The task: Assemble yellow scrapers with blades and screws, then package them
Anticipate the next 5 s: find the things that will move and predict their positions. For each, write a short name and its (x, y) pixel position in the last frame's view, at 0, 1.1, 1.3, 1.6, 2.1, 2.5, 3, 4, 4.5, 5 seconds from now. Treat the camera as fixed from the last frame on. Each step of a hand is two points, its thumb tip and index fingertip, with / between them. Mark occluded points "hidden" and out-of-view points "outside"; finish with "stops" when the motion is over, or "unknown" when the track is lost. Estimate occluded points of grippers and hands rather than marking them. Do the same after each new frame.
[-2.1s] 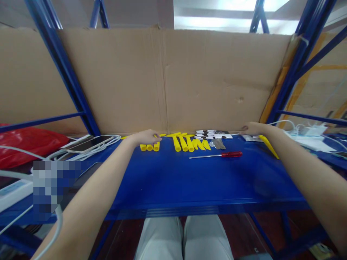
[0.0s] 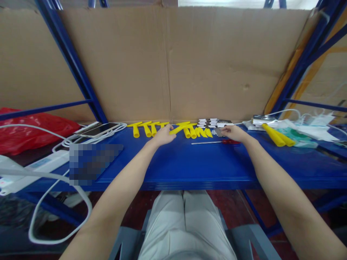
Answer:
yellow scraper handle: (178, 129) (178, 138) (178, 137) (178, 137) (178, 138) stops
metal scraper blade: (219, 132) (219, 132) (219, 132) (219, 132) (219, 132) (217, 130) (219, 131) (221, 131) (211, 131) (195, 132)
left hand: (175, 135)/(174, 129) (177, 142)/(178, 136) (180, 140)/(178, 135) (180, 140)/(179, 133) (180, 141)/(180, 133) (180, 141)/(180, 133) (180, 142)/(180, 134) (180, 142)/(181, 134) (181, 142)/(181, 134) (180, 128)/(183, 129)

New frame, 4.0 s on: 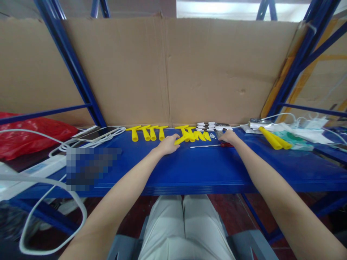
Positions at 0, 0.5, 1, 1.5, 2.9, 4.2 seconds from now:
metal scraper blade: (219, 134) (209, 135) (194, 136) (192, 139) (188, 135) (197, 133)
left hand: (179, 145)/(179, 137) (179, 145)/(179, 137) (179, 131)/(182, 133) (181, 136)/(182, 138) (185, 139)/(185, 142) (177, 144)/(184, 133)

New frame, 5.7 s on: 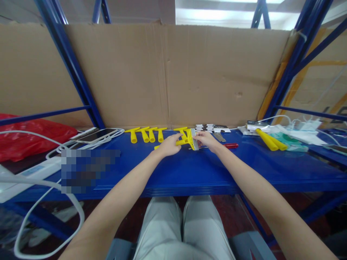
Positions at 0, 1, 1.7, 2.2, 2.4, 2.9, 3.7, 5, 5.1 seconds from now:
metal scraper blade: (195, 139) (195, 141) (194, 138) (188, 134) (187, 134) (186, 138) stops
left hand: (178, 145)/(183, 134) (182, 146)/(194, 142) (183, 144)/(193, 140) (181, 142)/(188, 136) (180, 143)/(188, 136) (177, 144)/(184, 137) stops
right hand: (192, 137)/(194, 138) (189, 137)/(194, 138) (190, 134)/(192, 137) (189, 141)/(191, 142) (188, 139)/(190, 141) (205, 138)/(203, 139) (195, 139)/(193, 140) (197, 134)/(197, 137) (200, 131)/(199, 134)

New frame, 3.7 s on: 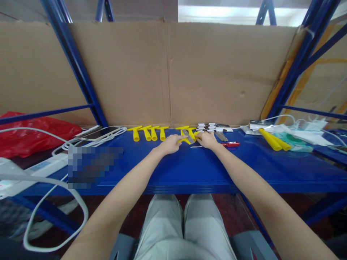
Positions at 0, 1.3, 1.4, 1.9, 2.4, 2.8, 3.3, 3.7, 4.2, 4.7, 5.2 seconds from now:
yellow scraper clamp plate: hidden hidden hidden (206, 134) (202, 134) (203, 130) (194, 136) (190, 138) stops
right hand: (197, 138)/(195, 139) (199, 133)/(199, 135) (202, 130)/(201, 132) (207, 125)/(205, 128) (202, 133)/(203, 135) (204, 128)/(205, 130) (195, 133)/(195, 131) (191, 135)/(191, 131) (191, 136)/(190, 134) (189, 138)/(189, 137) (189, 137)/(191, 130)

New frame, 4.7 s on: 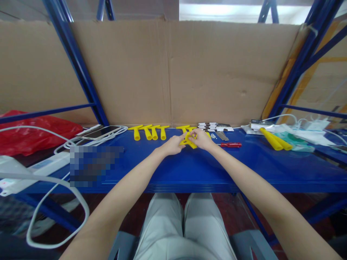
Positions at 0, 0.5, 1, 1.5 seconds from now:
right hand: (190, 137)/(190, 136) (189, 136)/(191, 129) (191, 137)/(191, 138) (188, 138)/(193, 139)

